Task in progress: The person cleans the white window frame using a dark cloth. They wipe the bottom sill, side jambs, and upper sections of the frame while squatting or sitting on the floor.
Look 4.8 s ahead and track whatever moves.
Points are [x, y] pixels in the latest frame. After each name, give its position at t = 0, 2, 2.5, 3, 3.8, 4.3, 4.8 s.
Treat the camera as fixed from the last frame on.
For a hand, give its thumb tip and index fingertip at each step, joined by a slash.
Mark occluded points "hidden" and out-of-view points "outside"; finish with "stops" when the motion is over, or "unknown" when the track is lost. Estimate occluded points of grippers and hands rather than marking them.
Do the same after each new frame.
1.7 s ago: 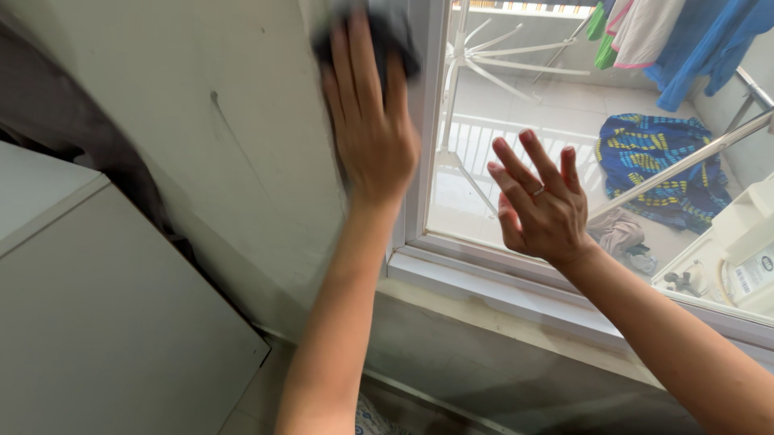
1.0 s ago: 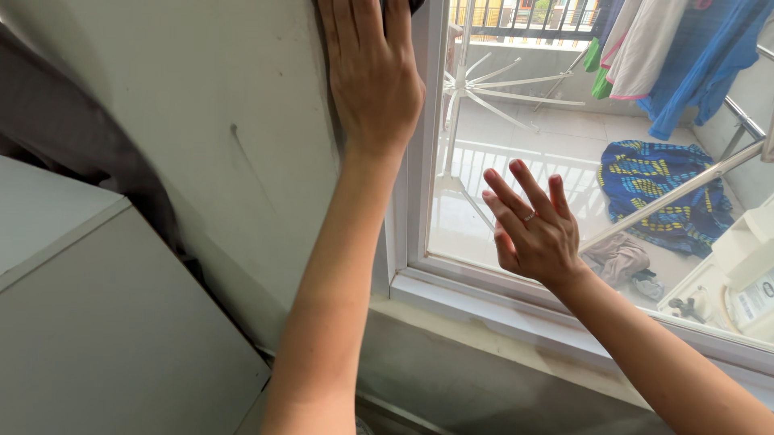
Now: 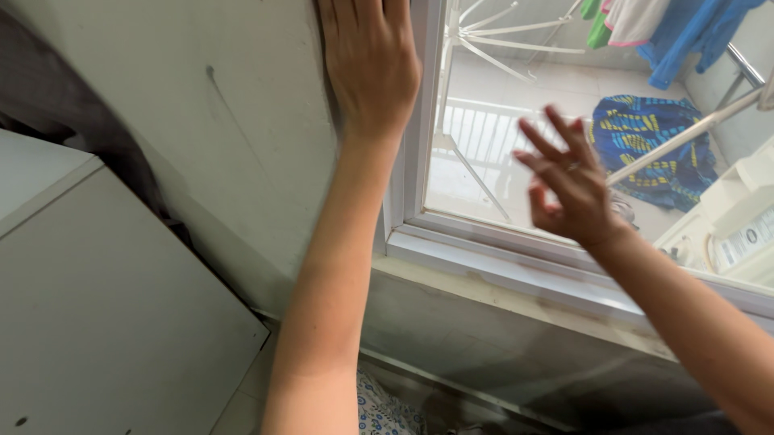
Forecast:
dark cloth: hidden [407, 105] hidden hidden hidden [377, 93] outside
left hand: [386, 26]/outside [393, 124]/[390, 95] unknown

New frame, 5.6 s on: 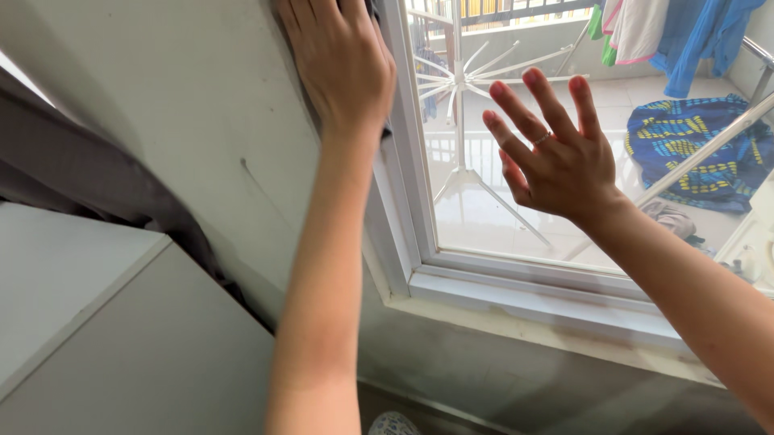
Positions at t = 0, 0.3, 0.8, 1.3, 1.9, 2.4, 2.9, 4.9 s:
dark cloth: [373, 17] [406, 192] outside [416, 209] [385, 12] [416, 211] [414, 28] [416, 43]
left hand: [368, 21]/outside [434, 202]/[415, 176] outside [463, 242]/[423, 195] [451, 47]/outside [461, 237]/[425, 190] [434, 38]/[400, 5] [440, 29]/outside
right hand: [511, 156]/[487, 112] [509, 151]/[489, 109] [507, 148]/[490, 107] [509, 145]/[493, 108] [504, 149]/[483, 112] [507, 143]/[486, 107] [505, 139]/[482, 108] [501, 138]/[479, 108]

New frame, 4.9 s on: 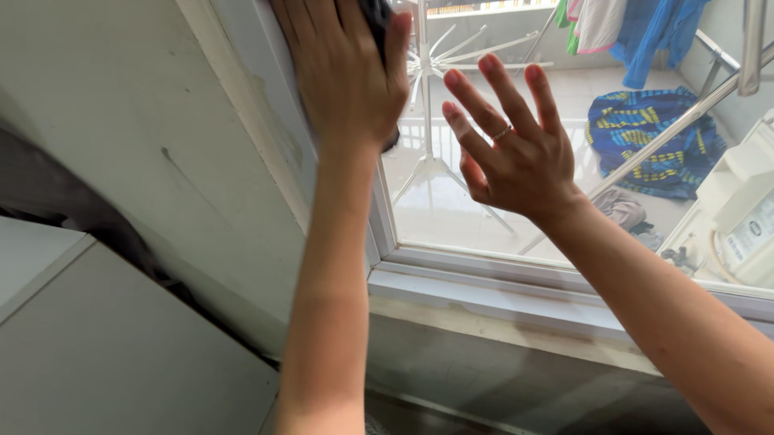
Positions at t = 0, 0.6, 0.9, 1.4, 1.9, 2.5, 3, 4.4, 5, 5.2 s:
dark cloth: [375, 24] [381, 222] [378, 36] [370, 195] [392, 268] [387, 280] [380, 264] [402, 272] [640, 328] [742, 340]
left hand: [403, 7]/outside [420, 233]/[390, 202] [390, 35]/[361, 7] [390, 212]/[385, 192] [400, 297]/[400, 258] [394, 289]/[374, 266] [380, 302]/[369, 276] [394, 306]/[380, 269] [398, 291]/[380, 258] [401, 283]/[383, 252]
right hand: [474, 138]/[450, 104] [489, 128]/[462, 96] [488, 133]/[458, 104] [491, 134]/[466, 106] [460, 249]/[440, 236] [399, 242]/[397, 241] [379, 286]/[372, 254] [413, 289]/[384, 252] [666, 339]/[643, 298] [761, 354]/[745, 304]

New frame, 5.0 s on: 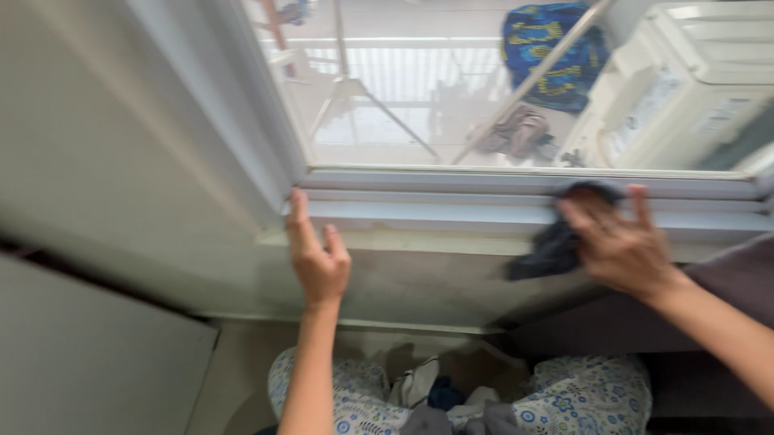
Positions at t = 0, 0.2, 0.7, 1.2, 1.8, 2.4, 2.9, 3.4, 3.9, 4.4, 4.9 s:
dark cloth: [562, 230] [643, 227] [430, 197] [331, 188] [629, 217] [582, 211] [348, 196] [332, 200] [573, 228] [705, 226] [491, 209]
left hand: [326, 227]/[299, 192] [328, 218]/[302, 185] [328, 207]/[307, 180] [345, 210]/[299, 187] [322, 218]/[297, 188] [321, 218]/[297, 191] [300, 238]/[278, 214] [306, 239]/[283, 212] [312, 229]/[297, 197] [311, 223]/[303, 196] [293, 238]/[288, 212]
right hand: [583, 236]/[566, 201] [656, 237]/[648, 194] [446, 213]/[420, 168] [338, 208]/[310, 174] [647, 220]/[629, 187] [572, 231]/[567, 191] [356, 220]/[318, 192] [333, 224]/[304, 199] [587, 234]/[558, 215] [703, 236]/[693, 208] [488, 225]/[467, 197]

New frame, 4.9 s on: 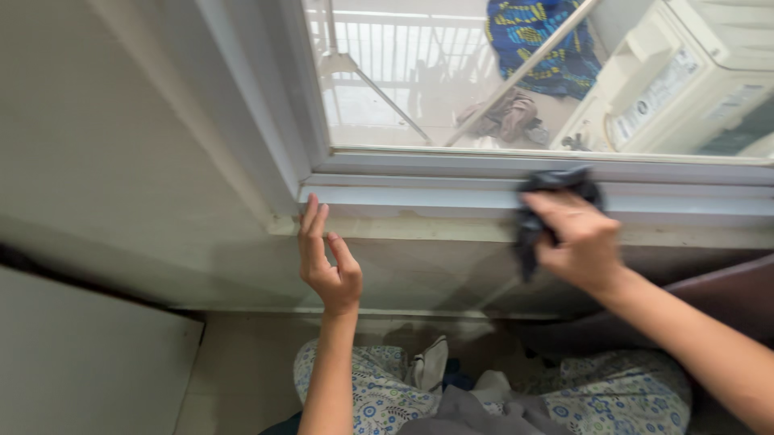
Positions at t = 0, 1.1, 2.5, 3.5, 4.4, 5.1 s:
dark cloth: [554, 209] [261, 154] [271, 171] [274, 140] hidden hidden
white-framed glass window sash with handle: [544, 79] [544, 79] [544, 79] [544, 79] [544, 79] outside
left hand: [328, 234]/[324, 205] [301, 218]/[248, 150] [296, 199]/[301, 141] [292, 167]/[309, 107] unknown
right hand: [546, 227]/[528, 194] [300, 181]/[261, 129] [472, 159]/[454, 152] [470, 138]/[455, 131] unknown

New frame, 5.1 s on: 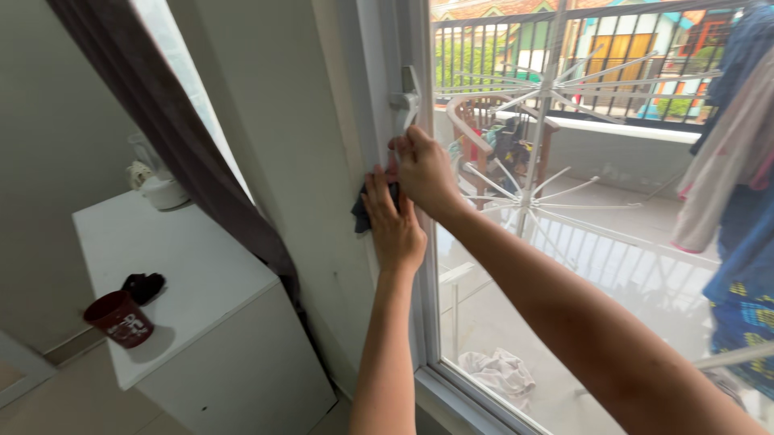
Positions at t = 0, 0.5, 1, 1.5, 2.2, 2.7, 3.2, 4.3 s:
dark cloth: [375, 205] [381, 198] [374, 175] [362, 60] outside outside outside outside
white-framed glass window sash with handle: [599, 211] [611, 190] [592, 208] [572, 135] [608, 39] outside stops
left hand: [408, 206]/[404, 175] [397, 215]/[404, 170] [392, 181]/[399, 143] [384, 70]/[401, 26] outside outside outside outside
right hand: [399, 138]/[395, 151] [451, 112]/[451, 118] [523, 135]/[516, 139] [497, 182]/[495, 181] [493, 177]/[494, 173] outside outside outside

